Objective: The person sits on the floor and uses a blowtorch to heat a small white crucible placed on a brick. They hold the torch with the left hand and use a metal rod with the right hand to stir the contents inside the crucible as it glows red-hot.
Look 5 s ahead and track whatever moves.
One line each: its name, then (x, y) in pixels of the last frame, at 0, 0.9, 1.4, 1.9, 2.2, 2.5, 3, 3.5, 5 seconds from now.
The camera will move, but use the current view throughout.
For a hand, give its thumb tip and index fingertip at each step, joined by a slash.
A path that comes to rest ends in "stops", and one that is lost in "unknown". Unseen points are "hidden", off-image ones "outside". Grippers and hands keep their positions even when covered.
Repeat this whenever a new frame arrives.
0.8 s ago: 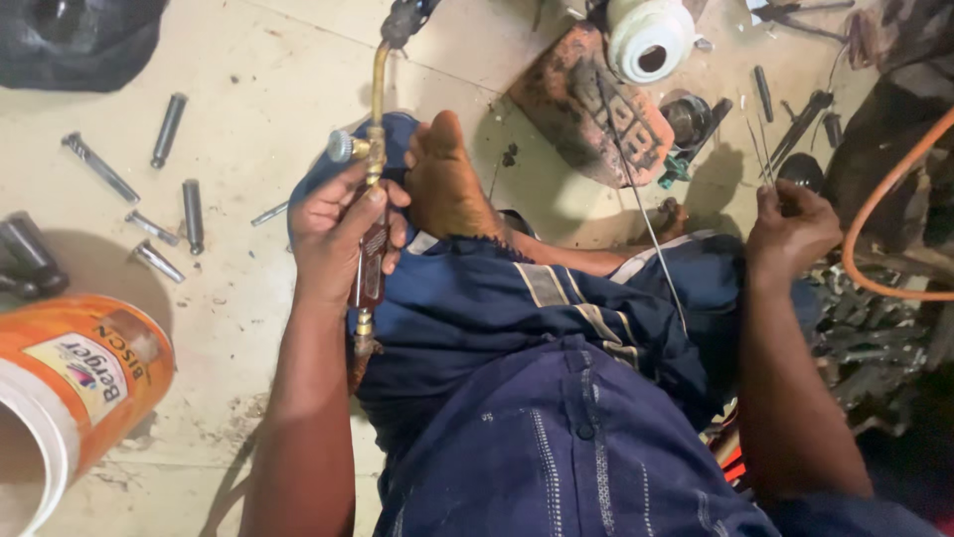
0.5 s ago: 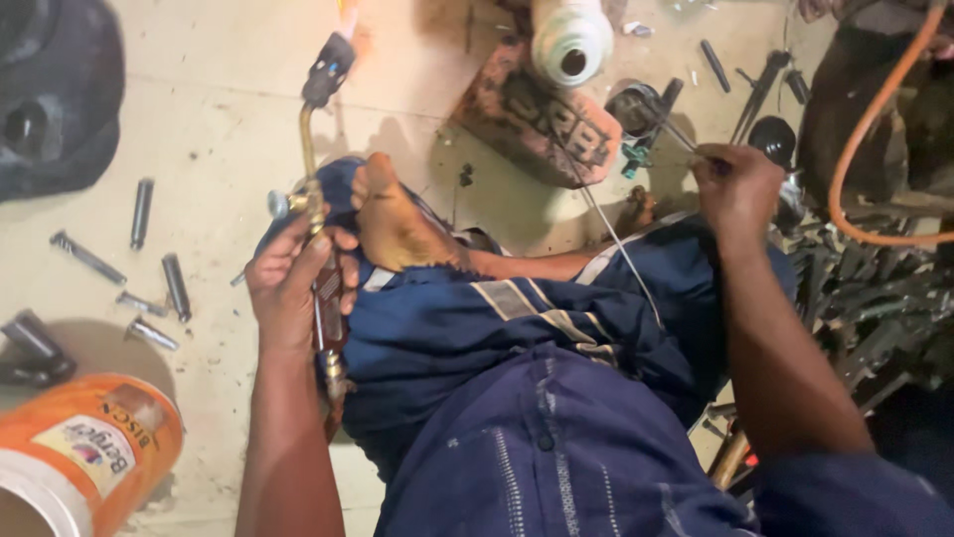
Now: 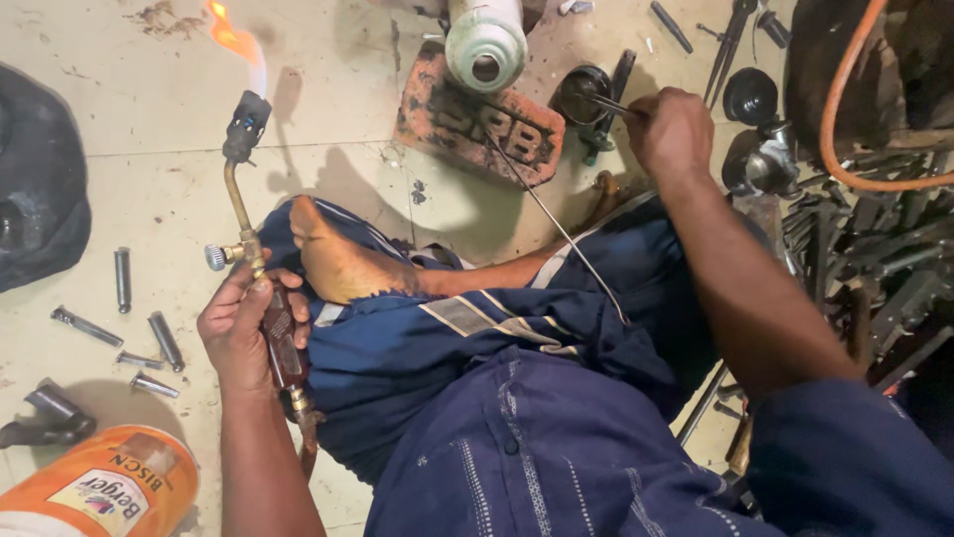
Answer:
metal tweezers: (626, 112) (622, 110) (621, 102) (617, 101) (577, 56) (539, 50) (538, 48) (643, 104) (615, 117)
right hand: (630, 115)/(633, 105) (632, 119)/(632, 114) (632, 112)/(636, 106) (633, 111)/(634, 103) (618, 90)/(622, 81) (584, 78)/(582, 66) (585, 74)/(581, 61) (658, 108)/(658, 101) (642, 129)/(648, 118)

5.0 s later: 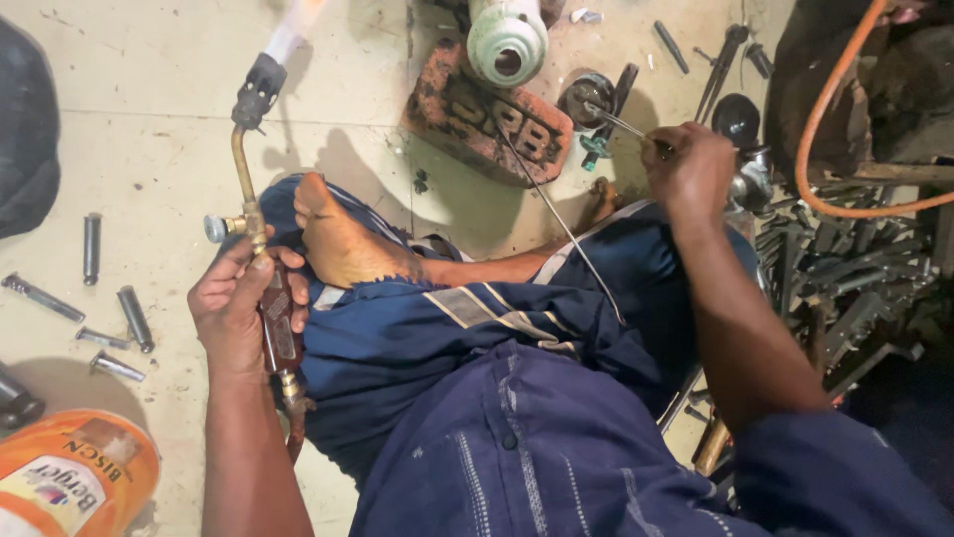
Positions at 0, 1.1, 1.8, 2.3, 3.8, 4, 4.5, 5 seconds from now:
brass blowtorch with brown handle: (259, 245) (260, 242) (266, 238) (462, 219) (467, 209) (471, 208) (453, 202) (443, 190)
metal tweezers: (628, 128) (580, 55) (556, 172) (558, 181) stops
long thin metal rod: (562, 224) (562, 224) (562, 224) (562, 224) (562, 224) (555, 214) (538, 191) (545, 209)
left hand: (265, 255)/(270, 231) (268, 256)/(272, 230) (281, 243)/(285, 238) (477, 250)/(478, 259) (482, 234)/(473, 257) (487, 234)/(477, 255) (472, 219)/(468, 244) (462, 208)/(456, 229)
right hand: (653, 142)/(660, 132) (622, 90)/(621, 76) (579, 205)/(576, 180) (489, 205)/(482, 167) (491, 199)/(484, 152) (493, 194)/(484, 139) (552, 242)/(563, 200) (568, 256)/(569, 224)

